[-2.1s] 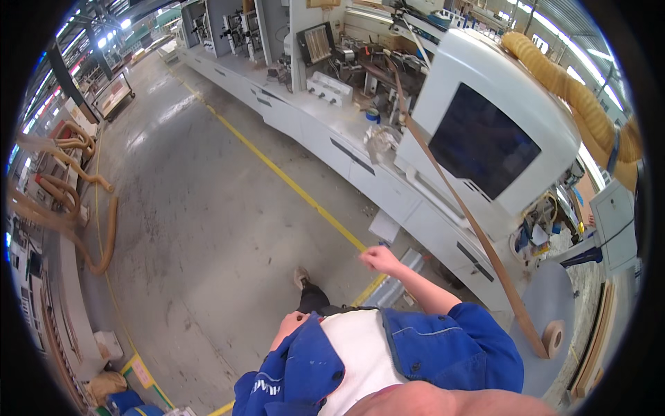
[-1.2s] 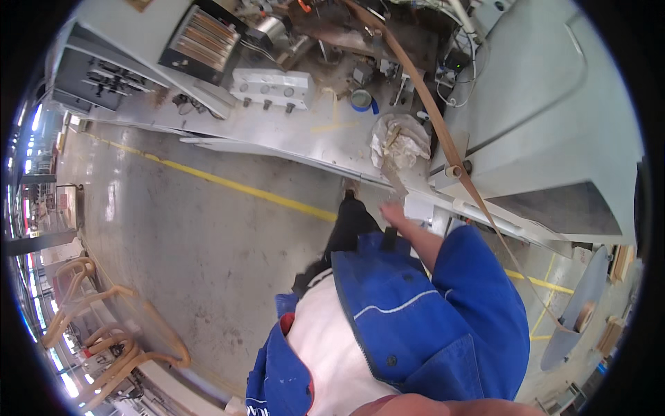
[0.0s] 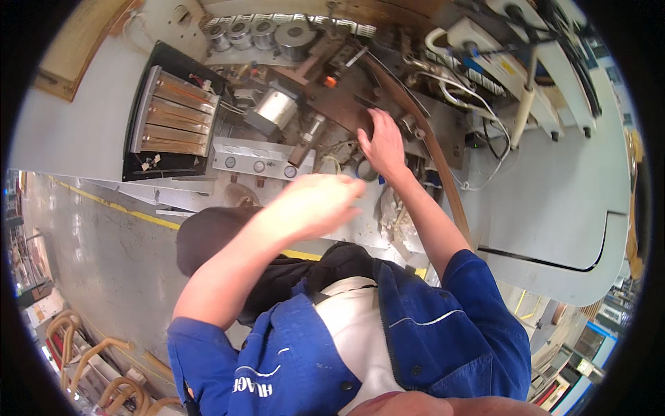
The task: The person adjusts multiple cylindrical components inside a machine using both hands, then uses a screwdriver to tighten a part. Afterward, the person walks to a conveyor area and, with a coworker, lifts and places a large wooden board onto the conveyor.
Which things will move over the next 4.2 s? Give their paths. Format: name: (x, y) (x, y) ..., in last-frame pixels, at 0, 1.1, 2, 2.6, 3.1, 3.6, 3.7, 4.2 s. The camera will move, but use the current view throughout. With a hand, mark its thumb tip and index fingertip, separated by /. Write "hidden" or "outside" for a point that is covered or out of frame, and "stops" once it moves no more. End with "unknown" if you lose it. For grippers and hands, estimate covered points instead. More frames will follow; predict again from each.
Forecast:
dark flat scraper blade: (364, 102) hidden (217, 91) (235, 71) (266, 59) (271, 55) (272, 54) (272, 60)
left hand: (352, 212)/(347, 197) (304, 152)/(304, 142) (218, 85)/(222, 82) (235, 64)/(230, 70) (252, 53)/(247, 56) (254, 47)/(250, 51) stops
right hand: (361, 130)/(373, 109) (356, 149)/(350, 142) (254, 106)/(250, 83) (262, 102)/(257, 86) (275, 41)/(266, 20) (274, 48)/(280, 24) (271, 48)/(277, 25) (270, 50)/(274, 26)

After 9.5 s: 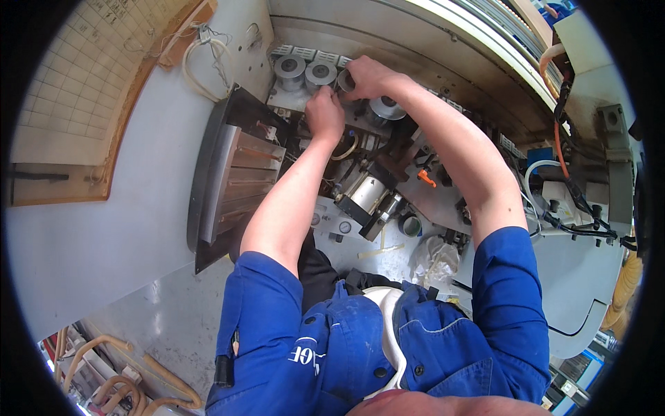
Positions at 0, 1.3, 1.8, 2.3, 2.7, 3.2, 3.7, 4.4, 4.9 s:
dark flat scraper blade: (335, 93) (335, 92) (327, 92) (293, 132) (262, 140) (307, 99) (324, 93) stops
left hand: (334, 95)/(333, 95) (332, 96)/(332, 95) (327, 96)/(324, 97) (315, 139)/(317, 136) (288, 146)/(288, 149) (315, 103)/(310, 106) (330, 100)/(324, 102) stops
right hand: (348, 100)/(357, 83) (350, 103)/(347, 77) (352, 100)/(342, 75) (325, 139)/(314, 124) (358, 198)/(355, 196) (376, 163)/(376, 158) (351, 94)/(350, 69) (352, 95)/(364, 73) (350, 97)/(362, 76)

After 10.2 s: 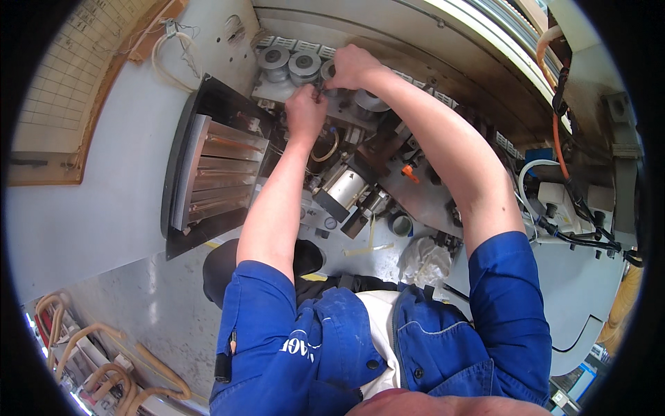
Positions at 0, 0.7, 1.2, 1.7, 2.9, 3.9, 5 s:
dark flat scraper blade: (317, 95) (318, 92) (317, 90) (317, 91) (319, 90) (319, 89) (275, 105)
left hand: (322, 96)/(315, 96) (321, 93)/(315, 94) (320, 91)/(315, 91) (320, 92)/(316, 91) (321, 92)/(317, 91) (321, 90)/(316, 91) (294, 108)/(292, 103)
right hand: (329, 85)/(348, 78) (334, 90)/(343, 75) (340, 92)/(346, 76) (340, 89)/(344, 72) (335, 92)/(338, 69) (337, 92)/(332, 62) (304, 113)/(297, 91)

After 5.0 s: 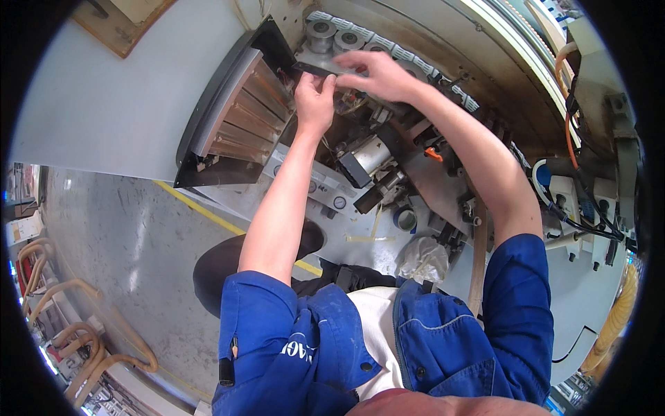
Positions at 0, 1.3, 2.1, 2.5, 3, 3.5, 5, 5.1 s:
dark flat scraper blade: (315, 71) (324, 51) (325, 48) (324, 50) (325, 59) (332, 63) (336, 60) (337, 59)
left hand: (333, 77)/(331, 72) (333, 56)/(327, 58) (333, 54)/(331, 53) (332, 56)/(329, 55) (330, 58)/(326, 55) (336, 60)/(332, 54) stops
right hand: (343, 82)/(339, 62) (344, 59)/(353, 30) (342, 59)/(352, 33) (342, 59)/(352, 34) (344, 60)/(353, 32) stops

